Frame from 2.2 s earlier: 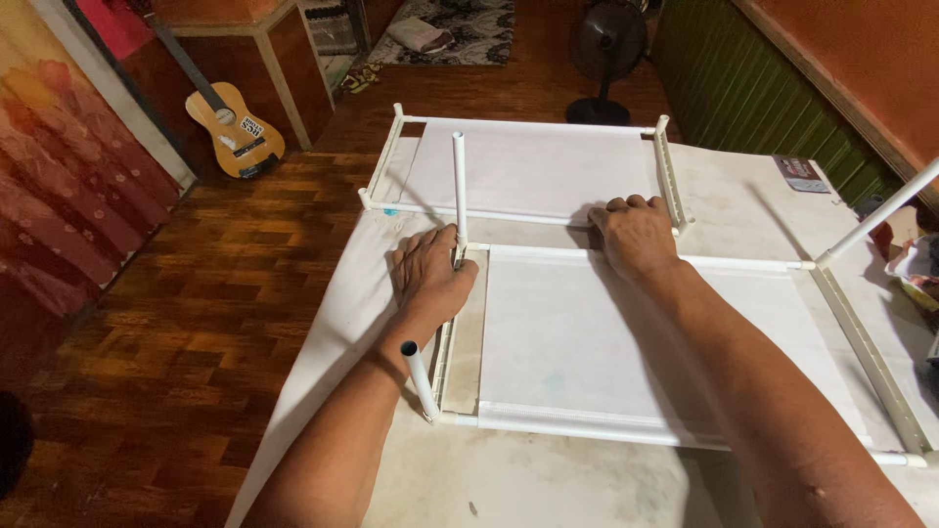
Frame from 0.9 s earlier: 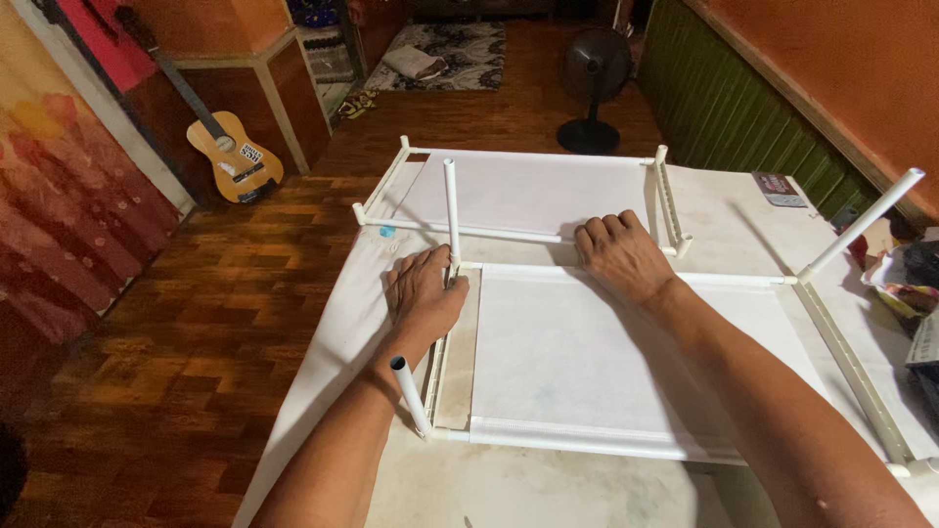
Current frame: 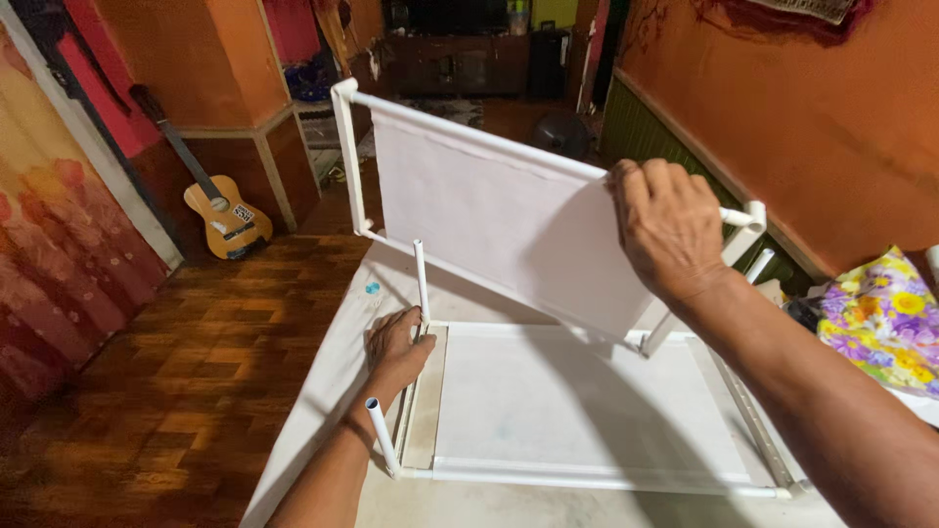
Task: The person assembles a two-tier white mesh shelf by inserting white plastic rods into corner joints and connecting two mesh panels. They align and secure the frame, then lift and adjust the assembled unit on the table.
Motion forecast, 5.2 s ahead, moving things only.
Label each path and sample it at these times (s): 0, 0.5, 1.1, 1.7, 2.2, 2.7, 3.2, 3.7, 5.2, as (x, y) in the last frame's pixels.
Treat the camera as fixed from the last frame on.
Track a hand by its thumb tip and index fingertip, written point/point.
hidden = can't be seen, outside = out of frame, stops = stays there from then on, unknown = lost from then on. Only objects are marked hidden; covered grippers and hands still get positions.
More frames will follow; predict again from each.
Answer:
white mesh shelf panel: (514, 227) (567, 232) (540, 287) (546, 328) (537, 333) (537, 329) (540, 353) (553, 366) (565, 370)
left hand: (431, 340)/(423, 317) (393, 336)/(398, 334) (361, 269)/(381, 279) (416, 261)/(425, 287) (437, 262)/(439, 280) (431, 278)/(429, 294) (411, 295)/(419, 320) (336, 296)/(352, 315) (377, 364)/(375, 378)
right hand: (617, 187)/(632, 177) (705, 191)/(717, 204) (664, 267)/(661, 279) (628, 327)/(631, 331) (629, 347)/(627, 344) (562, 458)/(565, 384) (593, 437)/(588, 405) (643, 464)/(616, 404) (671, 461)/(647, 477)

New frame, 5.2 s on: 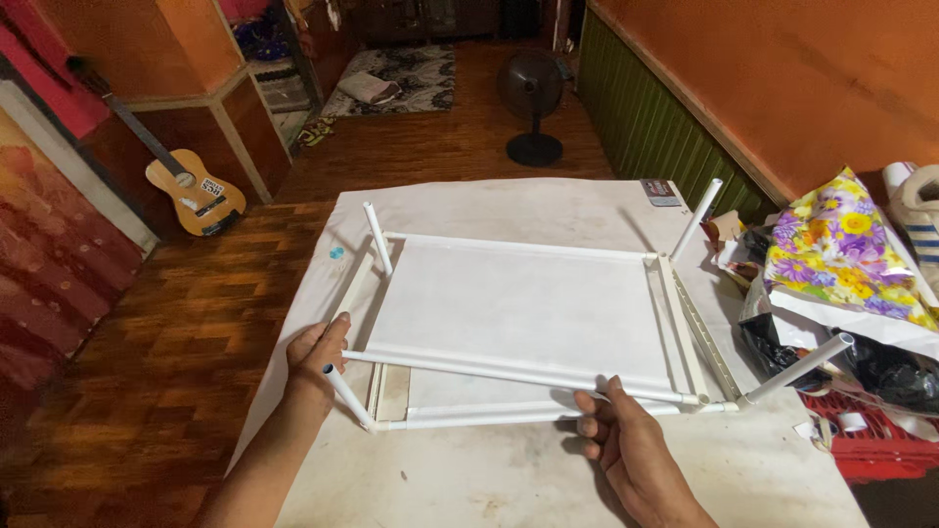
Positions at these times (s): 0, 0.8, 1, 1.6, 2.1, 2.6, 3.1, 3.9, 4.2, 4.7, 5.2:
white mesh shelf panel: (521, 308) (532, 224) (532, 206) (559, 232) (575, 249) (577, 251) (567, 253) (562, 249) (553, 243) stops
left hand: (346, 317)/(347, 330) (318, 289)/(330, 301) (320, 278)/(334, 293) (316, 311)/(331, 302) (332, 328)/(346, 315) (335, 329)/(351, 326) (332, 323)/(346, 321) (322, 319)/(338, 317) (321, 302)/(334, 307) (278, 304)/(336, 307) (267, 315)/(336, 318)
right hand: (615, 381)/(594, 397) (650, 268)/(630, 298) (680, 263)/(657, 291) (728, 288)/(713, 303) (738, 321)/(728, 331) (742, 323)/(735, 326) (731, 319)/(721, 329) (723, 314)/(718, 322) (706, 303)/(696, 313) (709, 304)/(700, 310) (715, 305)/(714, 319)

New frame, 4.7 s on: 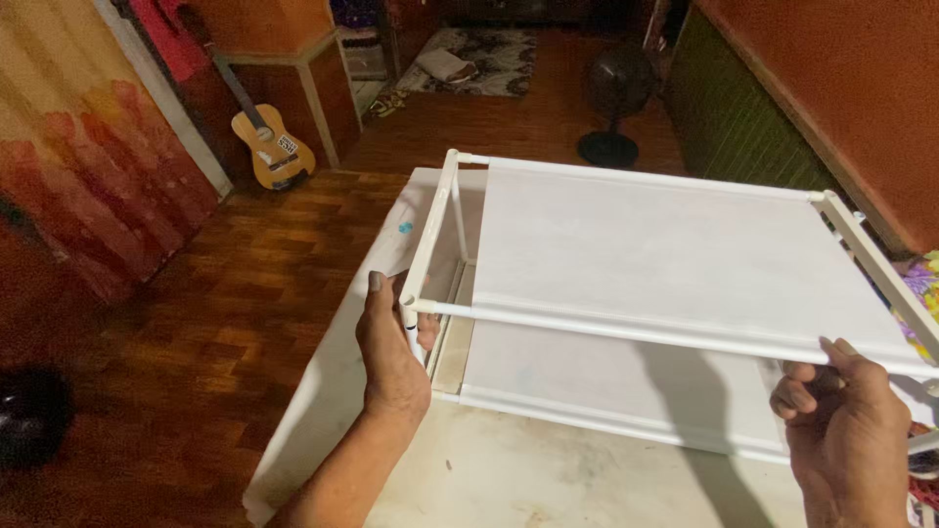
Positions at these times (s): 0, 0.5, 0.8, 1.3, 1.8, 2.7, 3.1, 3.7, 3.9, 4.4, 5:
white mesh shelf panel: (668, 257) (672, 256) (677, 258) (683, 254) (686, 253) (676, 259) (676, 254) (676, 260) (674, 260) (682, 258) (677, 269)
left hand: (374, 272)/(424, 283) (360, 280)/(422, 294) (365, 282)/(423, 297) (403, 294)/(430, 305) (404, 288)/(424, 284) (453, 151)/(460, 146) (459, 154)/(478, 164) (442, 167)/(464, 183) (413, 210)/(431, 226) (405, 368)/(393, 338) (697, 347)/(706, 388)
right hand: (840, 352)/(824, 357) (846, 355)/(840, 370) (845, 359)/(838, 372) (848, 361)/(839, 381) (853, 354)/(829, 358) (842, 359)/(812, 358) (841, 353)/(815, 369) (843, 358)/(814, 355) (850, 353)/(819, 357) (852, 352)/(817, 363) (839, 364)/(804, 383)

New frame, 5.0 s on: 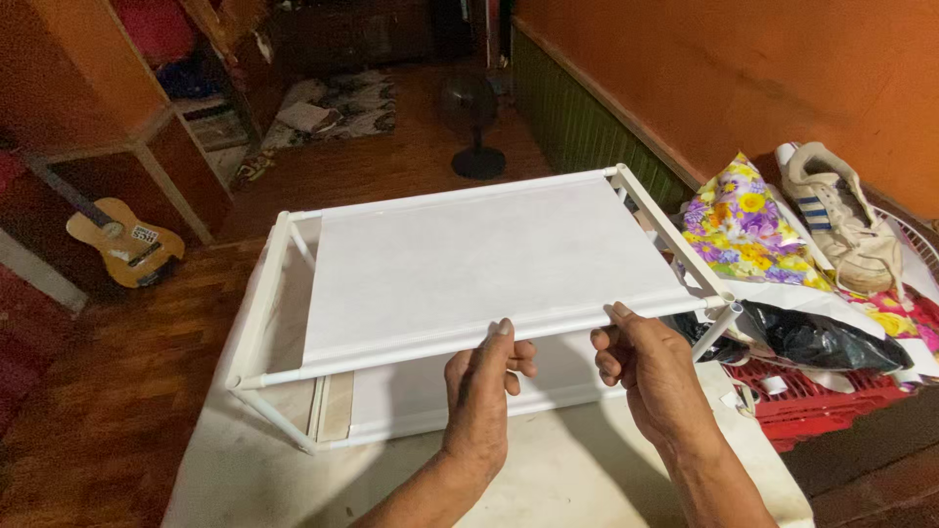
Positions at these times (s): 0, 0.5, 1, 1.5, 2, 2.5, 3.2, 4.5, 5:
white mesh shelf panel: (484, 267) (474, 268) (376, 260) (316, 259) (322, 260) (325, 258) (322, 250) stops
white mesh shelf panel with four corner rods: (477, 378) (477, 378) (394, 363) (341, 362) (350, 360) (350, 360) (352, 352) (348, 356) (354, 360)
left hand: (505, 330)/(531, 361) (487, 328)/(510, 366) (389, 311)/(407, 334) (446, 308)/(463, 337) (462, 311)/(481, 342) (489, 335)/(500, 340) (524, 351)/(511, 361) (523, 352)/(506, 363) (526, 366)/(521, 358)
right hand: (621, 309)/(607, 331) (661, 380)/(689, 380) (564, 374)/(586, 380) (501, 393)/(513, 388) (506, 400)/(501, 375) (525, 335)/(500, 330) (521, 318)/(502, 312) (523, 329)/(505, 316) (540, 271)/(522, 285)

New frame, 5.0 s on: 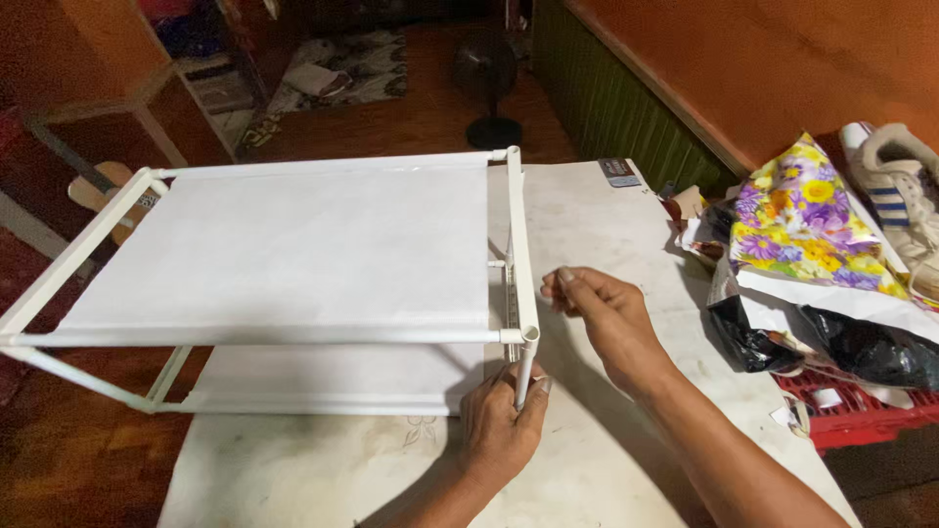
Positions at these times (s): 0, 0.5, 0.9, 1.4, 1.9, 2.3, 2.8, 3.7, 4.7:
white mesh shelf panel: (301, 246) (301, 246) (301, 246) (298, 253) (298, 256) (301, 254) (302, 250) (304, 249) (414, 252)
white mesh shelf panel with four corner rods: (345, 374) (334, 389) (336, 382) (331, 382) (330, 386) (331, 385) (332, 384) (335, 369) (428, 367)
left hand: (543, 385)/(537, 375) (539, 388)/(536, 381) (541, 390)/(540, 385) (539, 389)/(539, 384) (540, 389)/(538, 387) (541, 389)/(538, 392) (542, 390)/(540, 387) (544, 381)/(541, 374) (65, 283)/(72, 267)
right hand: (565, 276)/(542, 289) (507, 200)/(536, 180) (497, 184)/(504, 188) (499, 194)/(506, 171) (501, 190)/(505, 173) (512, 186)/(505, 171) (513, 192)/(520, 148) (522, 211)/(519, 225) (628, 186)/(624, 220)

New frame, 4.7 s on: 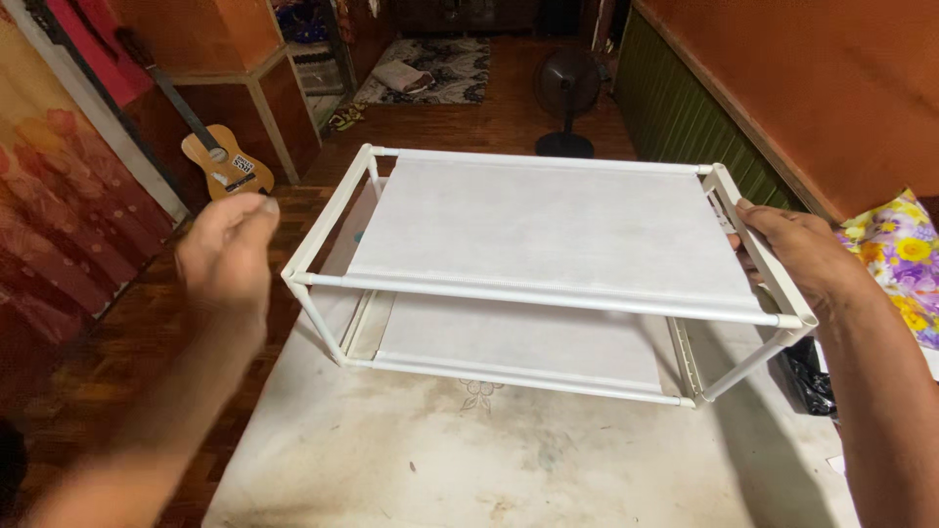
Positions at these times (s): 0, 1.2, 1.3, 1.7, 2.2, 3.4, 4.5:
white mesh shelf panel: (543, 227) (540, 227) (540, 227) (545, 233) (536, 204) (525, 294) (529, 302)
white mesh shelf panel with four corner rods: (516, 340) (522, 338) (520, 337) (515, 339) (512, 317) (503, 184) (508, 186)
left hand: (267, 205)/(267, 194) (346, 214)/(335, 185) (345, 216)/(333, 188) (344, 215)/(335, 189) (324, 198)/(320, 172) (253, 225)/(283, 230) (277, 228)/(306, 233)
right hand: (741, 204)/(730, 237) (707, 198)/(702, 174) (704, 200)/(701, 173) (707, 200)/(713, 172) (742, 164)/(741, 188) (802, 221)/(757, 246) (777, 224)/(744, 229)

